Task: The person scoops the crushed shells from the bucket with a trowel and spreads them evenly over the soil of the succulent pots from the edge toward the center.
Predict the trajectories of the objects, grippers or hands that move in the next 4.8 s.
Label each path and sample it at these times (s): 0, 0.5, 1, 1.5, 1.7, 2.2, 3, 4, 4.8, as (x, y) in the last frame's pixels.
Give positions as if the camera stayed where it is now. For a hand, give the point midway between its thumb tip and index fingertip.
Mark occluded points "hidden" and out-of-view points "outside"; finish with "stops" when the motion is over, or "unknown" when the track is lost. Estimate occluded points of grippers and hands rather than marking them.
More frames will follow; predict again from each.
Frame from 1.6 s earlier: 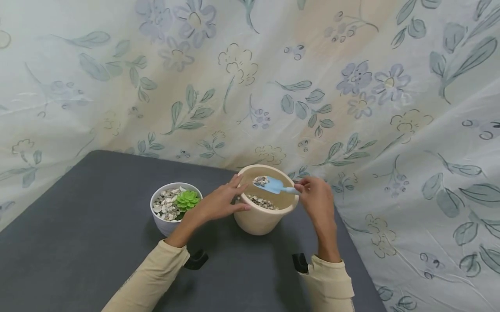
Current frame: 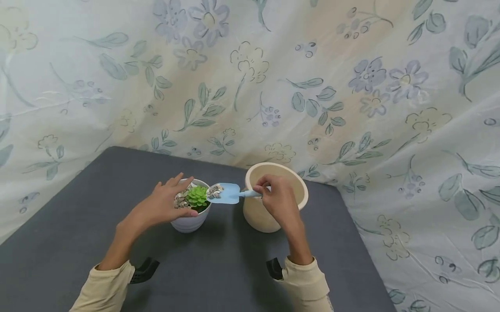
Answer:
light blue trowel: (230, 193) (204, 201) (202, 189) (238, 174) (275, 176) (279, 195) (267, 188) (279, 180) (243, 184)
left hand: (196, 196) (185, 200) (182, 195) (176, 195) (190, 190) (255, 188) (256, 190) (247, 182) (206, 190)
right hand: (254, 189) (226, 191) (220, 183) (265, 175) (297, 174) (289, 187) (285, 183) (305, 179) (270, 181)

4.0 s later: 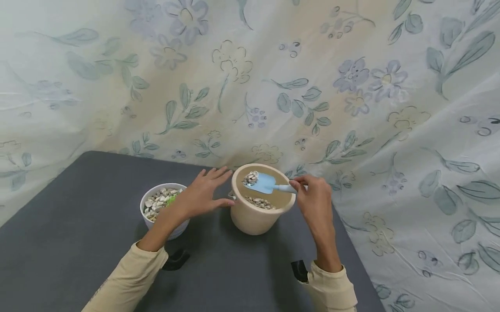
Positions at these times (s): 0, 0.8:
light blue trowel: (266, 184) (229, 190)
left hand: (234, 188) (191, 198)
right hand: (293, 181) (257, 186)

